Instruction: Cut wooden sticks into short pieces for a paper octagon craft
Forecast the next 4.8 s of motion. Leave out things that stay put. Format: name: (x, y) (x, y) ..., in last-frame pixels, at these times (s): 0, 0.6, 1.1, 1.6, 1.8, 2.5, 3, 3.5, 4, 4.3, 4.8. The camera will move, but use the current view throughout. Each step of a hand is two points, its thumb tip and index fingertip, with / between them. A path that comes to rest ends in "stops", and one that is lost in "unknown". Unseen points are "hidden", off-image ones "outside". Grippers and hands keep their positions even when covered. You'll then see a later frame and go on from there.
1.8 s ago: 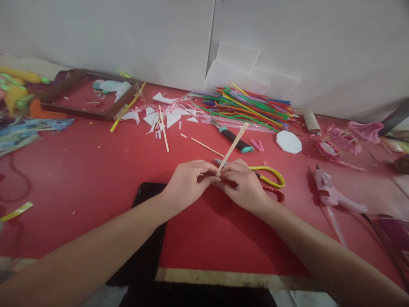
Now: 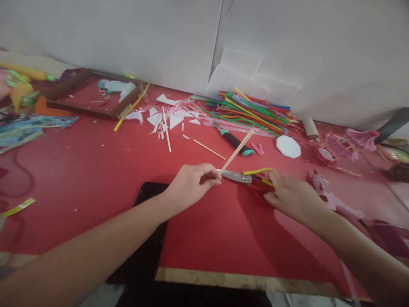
scissors with red and yellow handles: (252, 180) (267, 188) (265, 188) (263, 186) (263, 186) (261, 186) (260, 185) (260, 185) (260, 188) (265, 200) (265, 203)
long wooden stick: (236, 153) (238, 153) (240, 157) (239, 156) (239, 158) (238, 156) (239, 157) (241, 157) (236, 153) (229, 168) (228, 171)
left hand: (219, 180)/(218, 182) (216, 180)/(219, 182) (216, 181)/(219, 183) (214, 182)/(218, 183) (214, 182)/(218, 183) (214, 181)/(218, 183) (214, 182)/(217, 183) (213, 182)/(216, 183) (214, 181)/(217, 183) (226, 201)/(220, 200) (227, 207)/(221, 204)
right hand: (272, 190)/(267, 182) (280, 198)/(287, 191) (281, 197)/(288, 191) (278, 197)/(285, 190) (277, 196)/(283, 188) (275, 195)/(278, 186) (274, 195)/(279, 185) (272, 193)/(276, 184) (269, 194)/(269, 188) (272, 206)/(277, 214) (268, 215)/(285, 220)

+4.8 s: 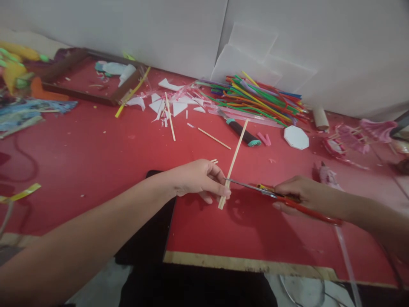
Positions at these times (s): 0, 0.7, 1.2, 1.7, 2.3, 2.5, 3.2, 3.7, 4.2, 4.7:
scissors with red and yellow handles: (271, 193) (272, 190) (273, 185) (287, 159) (263, 168) (264, 171) (255, 175) (251, 175) (250, 175) (247, 175)
long wooden stick: (235, 160) (234, 156) (243, 142) (285, 99) (279, 102) (285, 114) (300, 135) (298, 141) stops
short wooden stick piece: (222, 199) (223, 194) (224, 184) (230, 176) (222, 177) (222, 177) (222, 177) hidden hidden hidden
left hand: (233, 196)/(226, 193) (233, 191)/(226, 189) (230, 183)/(224, 182) (232, 176)/(227, 178) (222, 152)/(217, 145) (225, 156)/(224, 154) (227, 167)/(230, 168) (229, 168)/(230, 171) (229, 169)/(233, 168) (223, 167)/(229, 169)
right hand: (273, 204)/(289, 210) (272, 207)/(292, 204) (268, 199)/(291, 196) (277, 168)/(292, 186) (253, 177)/(276, 180) (255, 181)/(275, 183) (246, 185)/(259, 177) (249, 183)/(258, 182) (251, 184)/(260, 184) (244, 184)/(254, 180)

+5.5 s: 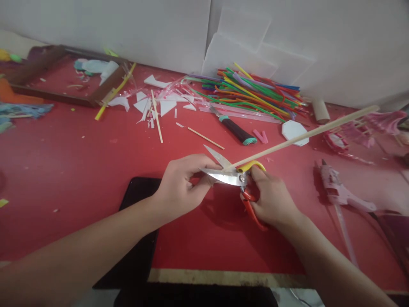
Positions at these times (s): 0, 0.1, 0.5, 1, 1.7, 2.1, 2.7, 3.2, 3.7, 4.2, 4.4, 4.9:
long wooden stick: (300, 138) (300, 138) (300, 138) (302, 139) (307, 140) (313, 145) (314, 145) (308, 140) (310, 156) (310, 146) (309, 142) (309, 146)
left hand: (213, 175)/(221, 176) (213, 176)/(222, 176) (211, 174)/(221, 175) (208, 175)/(220, 177) (214, 178)/(220, 184) (223, 176)/(215, 194) (223, 177)/(217, 192) (220, 175)/(221, 186) (221, 177)/(220, 189) (222, 178)/(222, 192) (221, 175)/(225, 189) (221, 180)/(220, 192)
right hand: (245, 191)/(254, 187) (245, 192)/(255, 188) (243, 187)/(251, 183) (244, 188)/(251, 183) (246, 188)/(254, 186) (246, 187)/(252, 183) (246, 188)/(252, 185) (242, 187)/(251, 182) (243, 190)/(248, 179) (249, 189)/(257, 186) (246, 187)/(255, 183) (243, 189)/(253, 183)

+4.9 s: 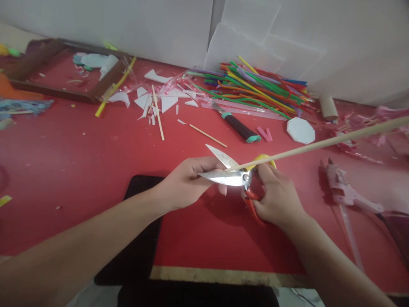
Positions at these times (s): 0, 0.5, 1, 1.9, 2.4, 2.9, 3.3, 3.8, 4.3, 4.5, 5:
long wooden stick: (320, 145) (316, 146) (317, 146) (318, 138) (317, 137) (316, 125) (320, 134) (322, 139) (324, 137) (322, 135) (305, 137)
left hand: (223, 179)/(223, 192) (217, 184)/(216, 195) (225, 177)/(228, 184) (224, 183)/(225, 178) (227, 181)/(224, 178) (227, 174)/(225, 178) (216, 174)/(225, 183) (211, 174)/(221, 188) (212, 175)/(221, 185) (216, 179)/(227, 185) (227, 187)/(214, 193)

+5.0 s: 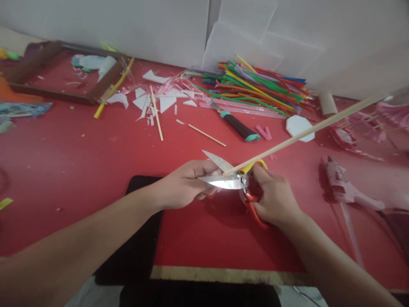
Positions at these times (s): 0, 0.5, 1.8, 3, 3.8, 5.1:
scissors with red and yellow handles: (245, 182) (247, 173) (252, 182) (256, 159) stops
long wooden stick: (302, 135) (302, 124) (320, 141) (256, 150) (266, 182) (267, 183)
left hand: (226, 186)/(213, 192) (225, 170)/(226, 175) (231, 185)/(227, 193) (216, 166)/(215, 168) (219, 184)/(225, 185) (214, 185)/(219, 191)
right hand: (245, 190)/(254, 187) (245, 183)/(256, 185) (255, 187)/(263, 188) (276, 174)/(271, 171) (243, 185)/(238, 189) (241, 190)/(235, 195)

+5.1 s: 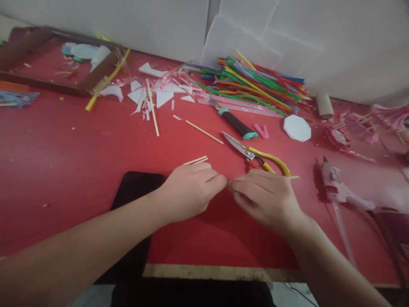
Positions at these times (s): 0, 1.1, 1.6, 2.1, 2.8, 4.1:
long wooden stick: (263, 181) (291, 188) (304, 157) (265, 154) (267, 154) (237, 163)
short wooden stick piece: hidden (220, 177) (211, 165) (202, 152) (204, 149) hidden
short wooden stick piece: hidden (220, 173) (201, 162) (200, 163) (199, 164) hidden
left hand: (210, 182)/(215, 189) (217, 176)/(212, 179) (206, 158)/(198, 155) (201, 151)/(210, 144) (194, 148)/(192, 151) (219, 173)/(227, 165)
right hand: (237, 188)/(231, 193) (268, 158)/(264, 145) (271, 152)/(263, 146) (241, 168)/(244, 164) (243, 169)/(244, 162) (225, 177)/(219, 180)

